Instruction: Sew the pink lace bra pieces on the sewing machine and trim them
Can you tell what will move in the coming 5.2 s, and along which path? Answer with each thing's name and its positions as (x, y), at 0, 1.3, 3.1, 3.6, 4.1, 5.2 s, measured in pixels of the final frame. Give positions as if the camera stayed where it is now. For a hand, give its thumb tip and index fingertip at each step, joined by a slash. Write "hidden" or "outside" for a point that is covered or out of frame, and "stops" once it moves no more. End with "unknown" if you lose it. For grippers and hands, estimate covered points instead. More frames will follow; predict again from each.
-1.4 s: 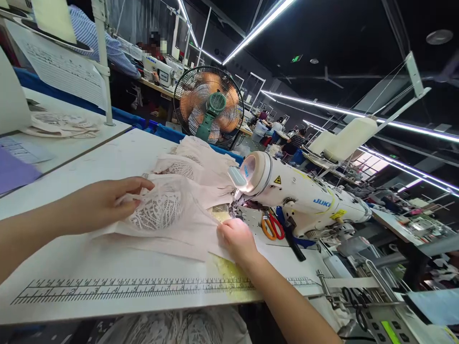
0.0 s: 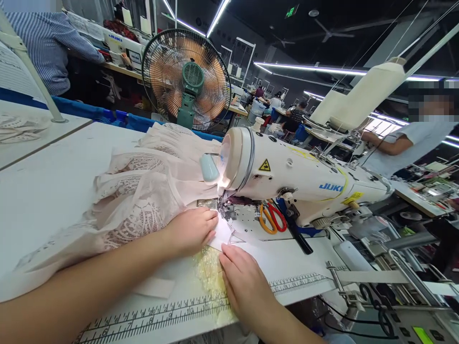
pink lace bra: (133, 220) (117, 208) (141, 253) (131, 224) (144, 216) (138, 218)
left hand: (213, 231)/(215, 226) (203, 230)/(212, 229) (124, 262)/(127, 248) (142, 195)/(137, 202) (214, 193)/(209, 188) (209, 236)/(216, 225)
right hand: (229, 274)/(216, 257) (225, 261)/(217, 246) outside (207, 243)/(200, 229) (186, 264)/(188, 244) (216, 271)/(210, 255)

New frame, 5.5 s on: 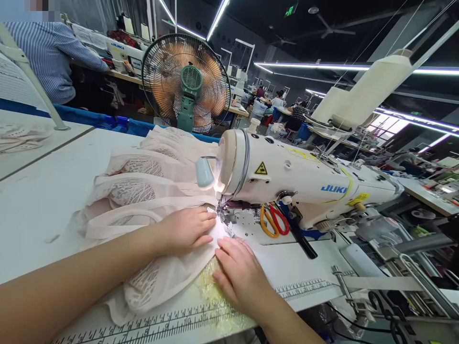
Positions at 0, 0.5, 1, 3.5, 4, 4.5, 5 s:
pink lace bra: (141, 222) (138, 219) (144, 210) (147, 161) stops
pink lace bra: hidden hidden hidden hidden outside (108, 261) (114, 244)
left hand: (210, 237)/(216, 225) (213, 233)/(216, 224) (214, 226)/(212, 224) unknown
right hand: (216, 272)/(212, 255) (216, 270)/(213, 252) (210, 268)/(214, 240) unknown

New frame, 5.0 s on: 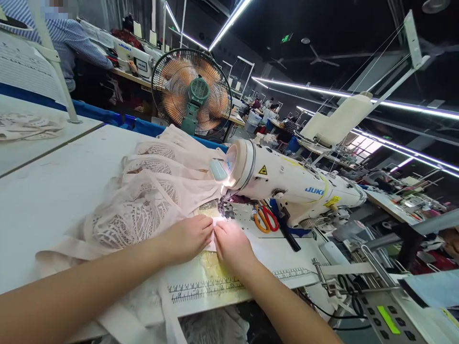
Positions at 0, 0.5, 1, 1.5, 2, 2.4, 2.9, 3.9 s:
pink lace bra: (133, 226) (139, 214) (139, 208) (141, 205) (146, 208) (156, 201) stops
left hand: (212, 236)/(211, 238) (212, 224)/(212, 217) (214, 222)/(213, 219) (211, 218)/(213, 214) (203, 232)/(209, 234) (209, 227)/(217, 226) (207, 227)/(215, 225) (208, 209)/(210, 206)
right hand: (217, 237)/(213, 235) (229, 259)/(222, 247) (223, 263)/(215, 250) (220, 259)/(213, 246) (212, 253)/(208, 237) (220, 253)/(213, 245) (221, 253)/(213, 247) (194, 276)/(199, 264)

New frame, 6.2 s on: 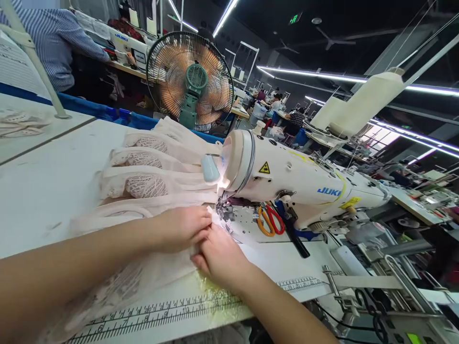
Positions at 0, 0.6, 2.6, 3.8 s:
right hand: (190, 260)/(191, 239) (205, 273)/(200, 254) (216, 258)/(207, 247) (218, 254)/(210, 244)

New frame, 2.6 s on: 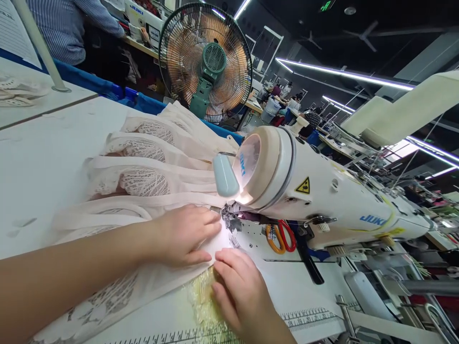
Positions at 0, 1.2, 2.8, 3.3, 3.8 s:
pink lace bra: (129, 218) (144, 211) (170, 218) (167, 186) (160, 149)
left hand: (209, 256)/(218, 232) (207, 245)/(220, 225) (131, 282)/(115, 280) (114, 230)/(128, 209) unknown

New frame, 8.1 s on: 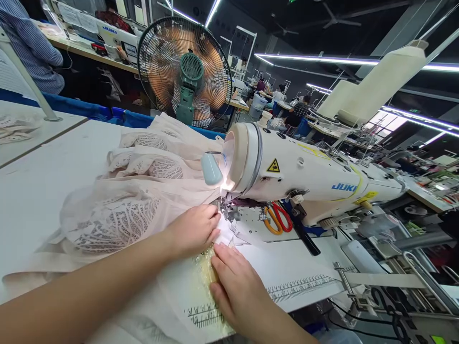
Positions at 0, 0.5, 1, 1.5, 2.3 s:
pink lace bra: (118, 227) (118, 227) (129, 231) (133, 225) (138, 204)
left hand: (216, 229)/(216, 225) (208, 232)/(214, 231) (203, 239)/(210, 240) (206, 241)/(220, 234) (207, 220)/(214, 217)
right hand: (214, 284)/(208, 261) (208, 275)/(203, 250) (236, 262)/(225, 261) (241, 256)/(230, 258) (239, 257)/(228, 259)

